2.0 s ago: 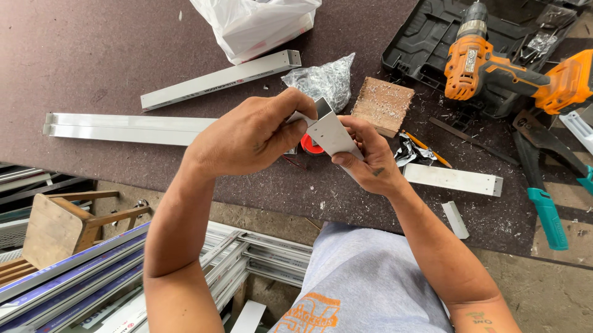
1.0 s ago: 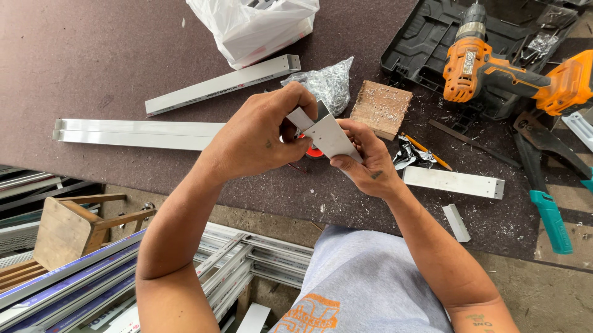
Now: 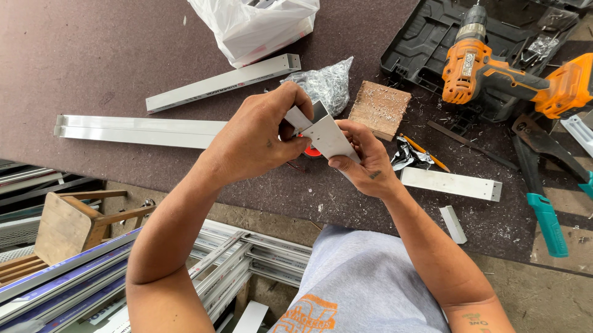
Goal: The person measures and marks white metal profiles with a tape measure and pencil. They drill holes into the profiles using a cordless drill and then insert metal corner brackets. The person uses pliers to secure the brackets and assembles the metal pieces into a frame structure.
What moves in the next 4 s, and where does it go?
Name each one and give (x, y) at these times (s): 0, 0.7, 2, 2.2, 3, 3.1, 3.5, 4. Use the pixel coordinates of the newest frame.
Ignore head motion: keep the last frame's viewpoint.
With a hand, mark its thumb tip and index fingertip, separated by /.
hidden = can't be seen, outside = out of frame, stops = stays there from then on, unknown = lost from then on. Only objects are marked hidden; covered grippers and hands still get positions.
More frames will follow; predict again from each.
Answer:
white rectangular metal tube profile: (336, 145) (324, 145) (340, 154) (335, 146) (333, 142) (334, 144) stops
small metal angle bracket: (298, 119) (273, 130) (303, 126) (308, 128) stops
orange pencil: (425, 153) (425, 153) (409, 184) (374, 187) (365, 188) (377, 189) (369, 193) (365, 194)
left hand: (309, 140)/(304, 117) (290, 149)/(284, 122) (312, 144)/(307, 118) stops
right hand: (329, 165)/(333, 128) (326, 169)/(336, 134) (380, 180)/(383, 166) (343, 169)/(354, 161) (333, 164)/(342, 158) (340, 167)/(350, 159) (336, 170)/(346, 164) (332, 168)/(340, 163)

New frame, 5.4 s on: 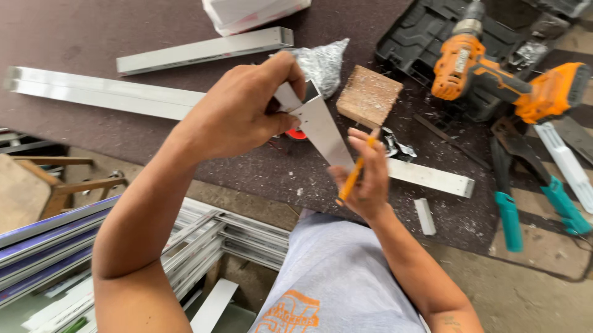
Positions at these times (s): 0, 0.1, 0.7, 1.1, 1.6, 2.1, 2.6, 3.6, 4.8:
white rectangular metal tube profile: (326, 134) (317, 131) (315, 185) (331, 185) stops
small metal angle bracket: (288, 97) (276, 98) (222, 133) (314, 123) (354, 102) (361, 124) (369, 114) (378, 126) (385, 128)
orange pencil: (358, 168) (342, 162) (344, 192) (356, 176) (353, 173) stops
orange cordless drill: (491, 74) (491, 74) (491, 74) (491, 74) (491, 74) (491, 74) (491, 74) (567, 135) (476, 160)
left hand: (296, 119)/(293, 88) (288, 122)/(282, 94) (219, 126)/(213, 117) (318, 125)/(315, 102) (359, 101)/(346, 74) (359, 122)/(340, 117) (370, 124)/(361, 112) (379, 135)/(380, 79) (386, 138)/(386, 80)
right hand: (336, 162)/(354, 141) (315, 162)/(338, 132) (332, 208)/(323, 176) (366, 187)/(359, 159) (510, 175)/(519, 150) (549, 118)/(582, 79) (529, 122)/(566, 56) (552, 194)/(581, 147) (492, 210)/(507, 167)

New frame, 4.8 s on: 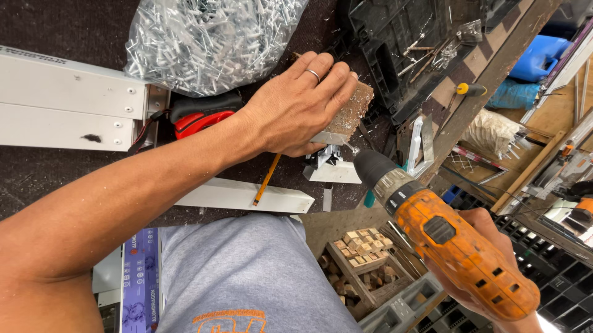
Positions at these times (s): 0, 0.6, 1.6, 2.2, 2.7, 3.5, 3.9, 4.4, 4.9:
orange cordless drill: (449, 239) (460, 239) (419, 252) (445, 241) (454, 243) (457, 241) (436, 247) (424, 251) (426, 249)
left hand: (318, 141)/(348, 70) (318, 143)/(349, 73) (314, 141)/(349, 75) (309, 143)/(351, 76) (312, 136)/(348, 74) (320, 124)/(353, 71) (321, 120)/(351, 70) (319, 122)/(350, 71) (317, 124)/(351, 72)
right hand: (425, 252)/(442, 224) (430, 243)/(446, 217) (427, 255)/(433, 229) (458, 229)/(459, 214) (438, 238)/(445, 215) (431, 244)/(440, 219) (422, 243)/(433, 216) (413, 248)/(424, 219) (414, 253)/(423, 222)

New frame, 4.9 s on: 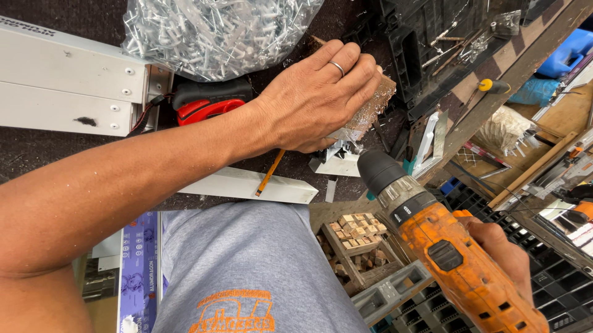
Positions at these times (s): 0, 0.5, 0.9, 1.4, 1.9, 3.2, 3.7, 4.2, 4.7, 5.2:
white rectangular metal tube profile: (245, 184) (245, 184) (245, 184) (245, 184) (245, 184) (245, 184) (245, 184) (228, 198) (221, 187) (244, 191)
small metal angle bracket: (345, 134) (342, 134) (333, 129) (319, 113) (339, 92) (362, 161) (389, 197) (373, 228) (312, 221) (350, 200)
orange cordless drill: (445, 250) (448, 241) (425, 221) (473, 174) (445, 105) (444, 144) stops
left hand: (332, 122)/(371, 67) (325, 126)/(368, 65) (315, 134)/(358, 59) (288, 118)/(326, 93) (306, 100)/(348, 85) (350, 168)/(361, 156) (376, 190)/(377, 182) (286, 210)/(313, 190) (280, 205)/(303, 182) (316, 195)/(317, 183)
right hand: (434, 257)/(444, 224) (456, 254)/(464, 219) (433, 246)/(436, 197) (451, 203)/(483, 167) (417, 105)/(456, 82) (364, 168)/(363, 166) (389, 215)/(412, 196) (362, 231)/(369, 220) (305, 226)/(312, 217) (345, 204)/(361, 186)

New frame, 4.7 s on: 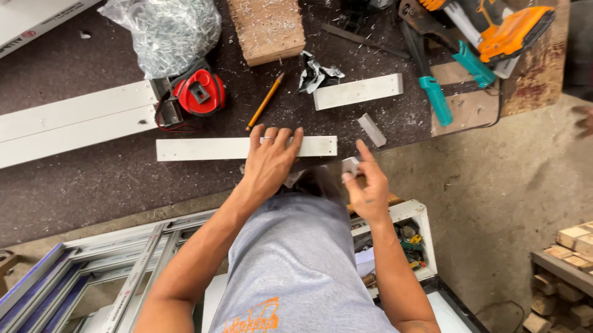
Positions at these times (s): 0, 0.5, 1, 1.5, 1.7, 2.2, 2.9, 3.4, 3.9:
white rectangular metal tube profile: (246, 148) (246, 142) (252, 147) (244, 146) (237, 146) (202, 165) (244, 193) (239, 169) (236, 174)
small metal angle bracket: (351, 167) (396, 137) (389, 146) (389, 148) (388, 152) (394, 139) (392, 138) (342, 132) (325, 134)
left hand: (295, 152)/(301, 126) (309, 130)/(304, 119) (314, 143)/(309, 124) (195, 163)/(164, 179) (198, 144)/(145, 172) (160, 190)/(131, 160) (299, 140)/(295, 145) (302, 150)/(298, 128) (290, 164)/(299, 128)
right hand: (346, 173)/(349, 163) (388, 141)/(407, 117) (391, 147)/(404, 132) (392, 149)/(401, 138) (388, 151)/(395, 143) (395, 141)/(403, 130) (391, 140)/(399, 136) (347, 137)/(348, 123) (327, 135)/(339, 109)

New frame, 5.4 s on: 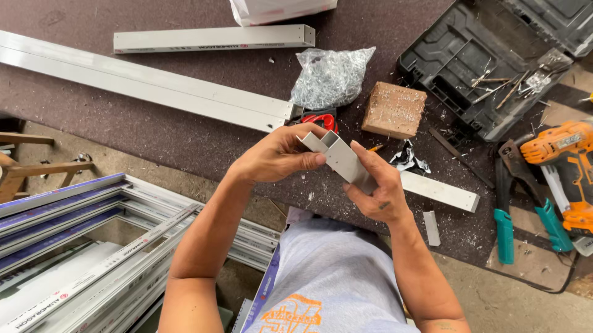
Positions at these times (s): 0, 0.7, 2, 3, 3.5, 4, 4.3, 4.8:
white rectangular metal tube profile: (354, 166) (359, 168) (351, 180) (325, 169) (342, 159) (358, 150) (362, 152) (354, 147)
small metal angle bracket: (314, 143) (311, 143) (317, 177) (285, 164) (289, 145) (303, 126) (310, 127) (311, 128)
small silver rivet: hidden hidden hidden hidden hidden (331, 153) (338, 156) (360, 160)
left hand: (322, 162)/(334, 145) (330, 165)/(331, 143) (328, 197)/(327, 180) (299, 180)/(301, 168) (306, 166)/(306, 155) (318, 150)/(320, 140) (326, 151)/(329, 142) (328, 154)/(330, 144)
right hand: (347, 185)/(353, 143) (348, 179)/(353, 139) (352, 202)/(351, 163) (330, 77)/(321, 76) (335, 59)/(339, 57) (333, 156)/(334, 137) (337, 157)/(345, 136) (362, 164)/(365, 156)

